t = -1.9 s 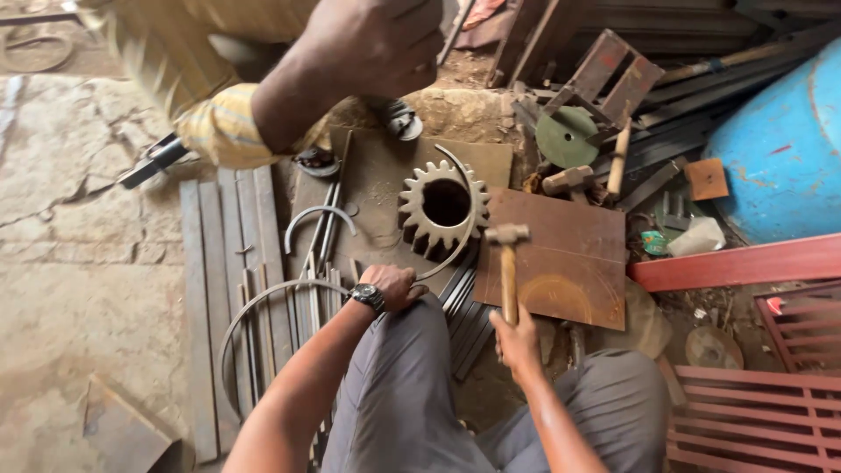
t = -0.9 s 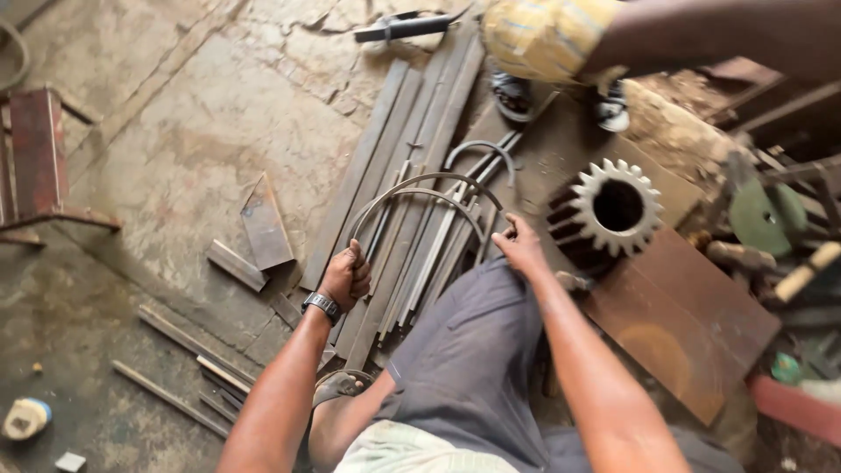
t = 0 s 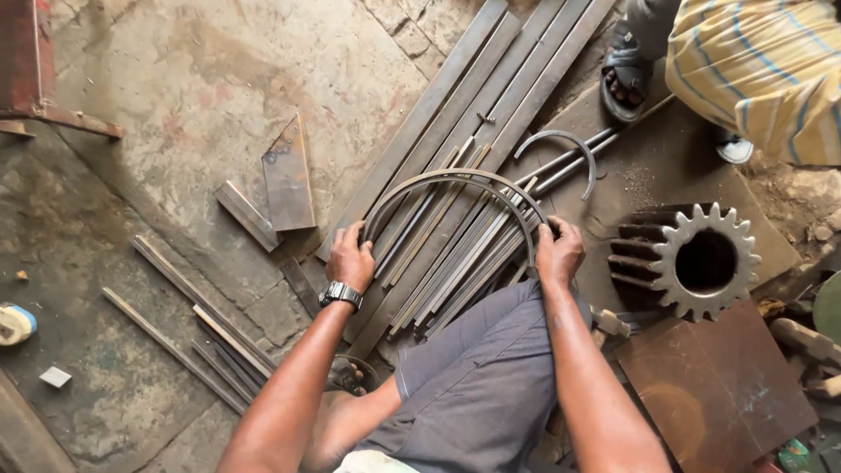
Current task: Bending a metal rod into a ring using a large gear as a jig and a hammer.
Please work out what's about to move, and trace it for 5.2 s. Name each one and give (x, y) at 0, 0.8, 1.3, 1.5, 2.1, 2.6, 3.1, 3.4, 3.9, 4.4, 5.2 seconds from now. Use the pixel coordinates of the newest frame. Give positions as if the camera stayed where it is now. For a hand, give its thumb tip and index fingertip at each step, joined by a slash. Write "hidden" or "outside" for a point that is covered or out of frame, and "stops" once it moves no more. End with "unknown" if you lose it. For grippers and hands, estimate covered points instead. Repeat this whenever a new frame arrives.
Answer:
curved metal rod: (453, 171) (453, 173) (456, 168) (458, 169) (458, 170) (459, 169) (467, 173) (472, 176) (478, 170) (479, 172) (547, 189)
left hand: (367, 244)/(363, 223) (370, 253)/(360, 241) (367, 243)/(361, 231) (367, 242)/(363, 231) (368, 241)/(363, 228) (368, 241)/(364, 224) (395, 197)/(392, 191) (395, 196)/(396, 195) (409, 172)/(402, 166) (412, 170)/(404, 162) (457, 176)/(458, 165)
right hand: (542, 225)/(549, 218) (543, 231)/(550, 224) (548, 230)/(553, 225) (549, 233)/(553, 227) (549, 237)/(553, 230) (547, 237)/(554, 231) (548, 242)/(556, 236) (547, 245)/(556, 239) (536, 253)/(545, 249) (531, 262)/(541, 252) (624, 256)/(628, 258)

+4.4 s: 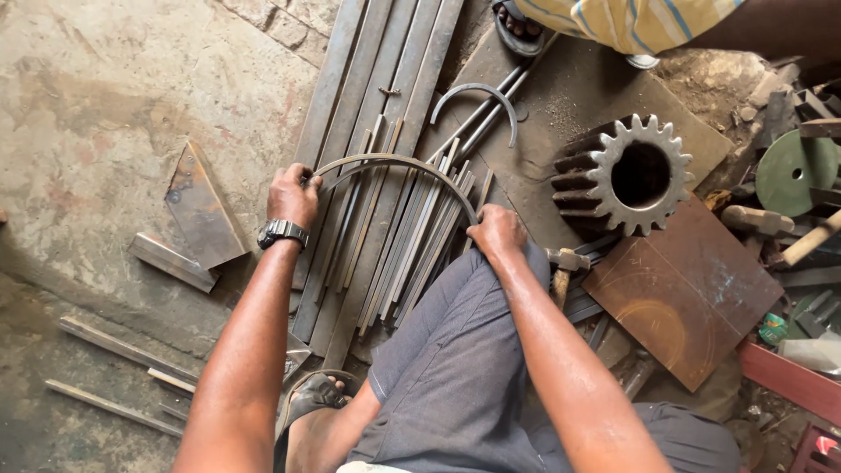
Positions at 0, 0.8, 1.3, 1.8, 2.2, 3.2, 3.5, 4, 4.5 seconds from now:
curved metal rod: (388, 158) (451, 160) (654, 203) (695, 175) (686, 189) (683, 187) (664, 184) (658, 189) (657, 184)
wooden-handled hammer: (562, 277) (562, 277) (562, 277) (591, 301) outside outside (743, 223) outside outside
left hand: (318, 179)/(307, 173) (351, 179)/(351, 165) (571, 127)/(573, 156) (594, 135)/(590, 159) (575, 135)/(573, 165) (623, 135)/(594, 153) (610, 130)/(588, 149) (626, 129)/(601, 138) (656, 116)/(630, 123)
right hand: (471, 230)/(479, 216) (550, 201)/(555, 202) (658, 271)/(675, 254) (541, 312)/(540, 313) (733, 341)/(729, 332) outside (665, 258)/(699, 242) (730, 282)/outside outside

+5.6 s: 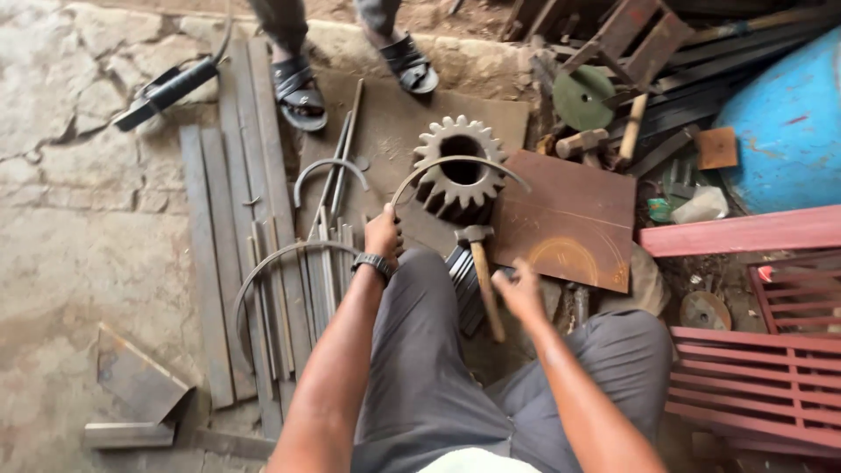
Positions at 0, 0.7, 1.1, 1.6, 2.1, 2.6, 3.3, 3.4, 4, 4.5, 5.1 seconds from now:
curved metal rod: (453, 158) (280, 245) (382, 190) (456, 143) (455, 145) (452, 143) (458, 163) (439, 171) (279, 257) (274, 264) (277, 258)
wooden-handled hammer: (482, 272) (482, 272) (482, 272) (487, 255) (531, 207) (525, 154) (480, 263) (460, 256) stops
left hand: (387, 204)/(398, 220) (228, 330)/(220, 327) (301, 248)/(312, 221) (412, 92)/(424, 116) (416, 98)/(414, 121) (415, 92)/(413, 115) (396, 220)/(409, 233) (375, 229)/(385, 249) (230, 338)/(222, 335) (232, 342)/(218, 338) (234, 317)/(229, 313)
right hand: (497, 275)/(515, 261) (368, 246)/(365, 235) (487, 183)/(487, 186) (489, 290)/(506, 273) (524, 250)/(537, 225) (516, 208)/(531, 180) (485, 284)/(499, 266) (492, 261)/(515, 245) (374, 262)/(371, 248) (368, 269)/(367, 254) (364, 262)/(366, 250)

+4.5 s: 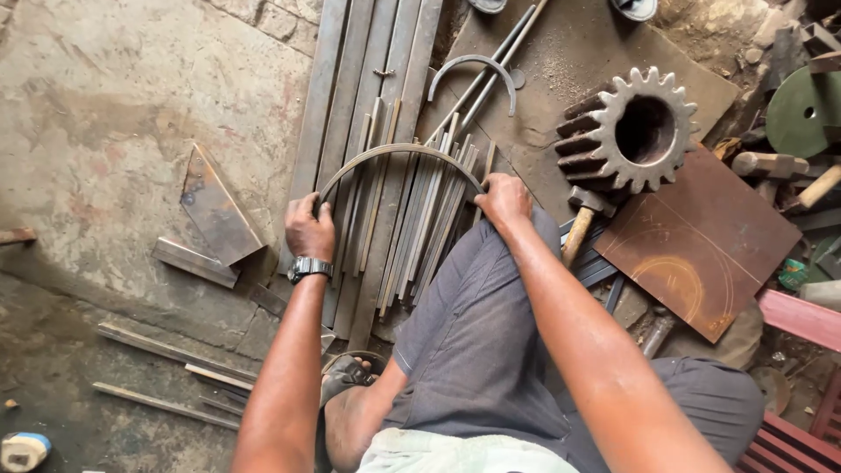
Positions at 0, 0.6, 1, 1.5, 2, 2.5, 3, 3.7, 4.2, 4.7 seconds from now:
curved metal rod: (394, 147) (400, 142) (401, 142) (387, 136) (399, 153) (455, 154) (661, 132) (693, 135) (698, 137) (674, 136)
wooden-handled hammer: (580, 229) (580, 229) (580, 229) (580, 229) (574, 242) (586, 253) (707, 253) outside outside (704, 160)
left hand: (325, 204)/(315, 194) (336, 181)/(332, 175) (335, 183)/(331, 176) (321, 237)/(305, 227) (334, 197)/(316, 187) (432, 62)/(407, 90) (594, 41)/(583, 79) (604, 80)/(602, 100) (624, 76)/(611, 94) (627, 69)/(616, 87)
right hand: (480, 198)/(485, 183) (480, 190)/(487, 178) (481, 189)/(491, 172) (570, 272)/(585, 270) (548, 265)/(557, 263) (557, 261)/(554, 264) (640, 279)/(640, 271) (659, 218)/(700, 202) outside/(834, 270) (656, 209)/(686, 191)

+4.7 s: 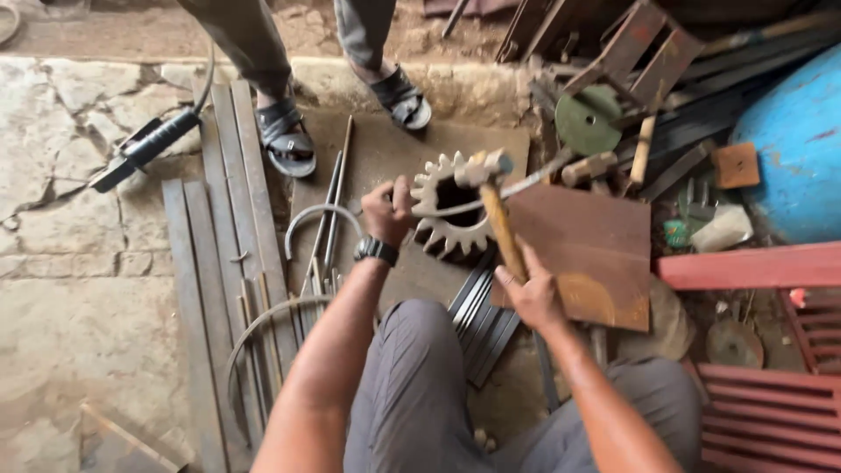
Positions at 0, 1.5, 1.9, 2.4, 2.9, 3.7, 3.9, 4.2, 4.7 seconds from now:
curved metal rod: (473, 205) (431, 217) (442, 214) (373, 248) (261, 319) (266, 315) (272, 314) stops
wooden-handled hammer: (498, 217) (496, 232) (488, 299) (470, 297) stops
left hand: (405, 181)/(409, 193) (429, 146)/(415, 161) (364, 221)/(374, 210) (304, 330)/(315, 349) (225, 422)/(211, 419) (234, 372)/(215, 363) (247, 336)/(249, 324) (248, 335)/(253, 331) (243, 335)/(246, 333)
right hand: (499, 264)/(514, 236) (495, 290)/(499, 289) (483, 365)/(490, 363) (461, 284)/(480, 254) (362, 315)/(358, 300) (362, 317)/(361, 301) (364, 317)/(363, 303) (362, 319)/(362, 304) (361, 324)/(358, 306)

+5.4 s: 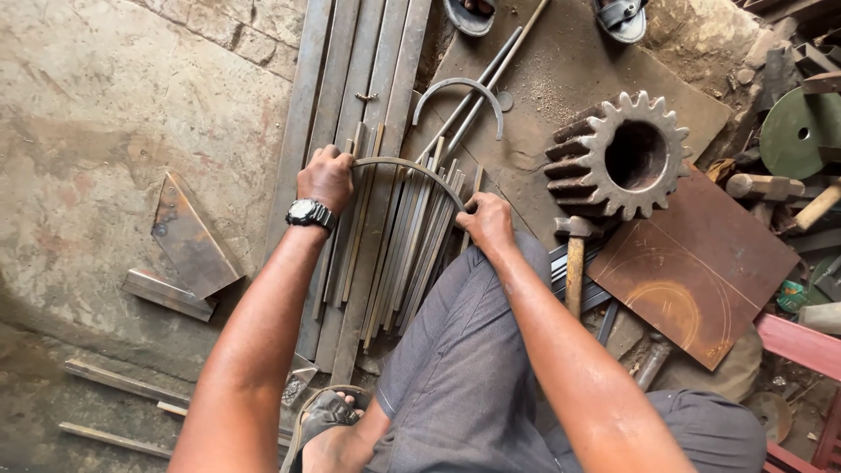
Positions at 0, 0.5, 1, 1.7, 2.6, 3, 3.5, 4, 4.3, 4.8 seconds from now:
curved metal rod: (390, 160) (392, 161) (394, 159) (364, 165) (384, 158) (401, 155) (399, 151) (360, 140) (347, 144) (354, 144)
wooden-handled hammer: (576, 261) (576, 261) (576, 261) (576, 261) (576, 261) (589, 242) (585, 255) (566, 239) stops
curved metal rod: (386, 162) (388, 162) (390, 161) (360, 167) (380, 160) (396, 157) (393, 152) (357, 141) (345, 148) (354, 148)
left hand: (344, 166)/(349, 165) (344, 166)/(351, 166) (344, 166)/(350, 165) (308, 200)/(306, 193) (328, 171)/(333, 164) (338, 167)/(346, 157) (336, 162)/(340, 150) (300, 199)/(291, 187) (294, 232)/(289, 224) (293, 236)/(288, 227)
right hand: (460, 214)/(468, 207) (459, 214)/(467, 208) (459, 213)/(467, 204) (446, 206)/(452, 191) (454, 210)/(457, 192) (579, 241)/(591, 232) (586, 278)/(590, 278) (554, 225)/(565, 215) (451, 182)/(460, 159) (475, 170)/(478, 155)

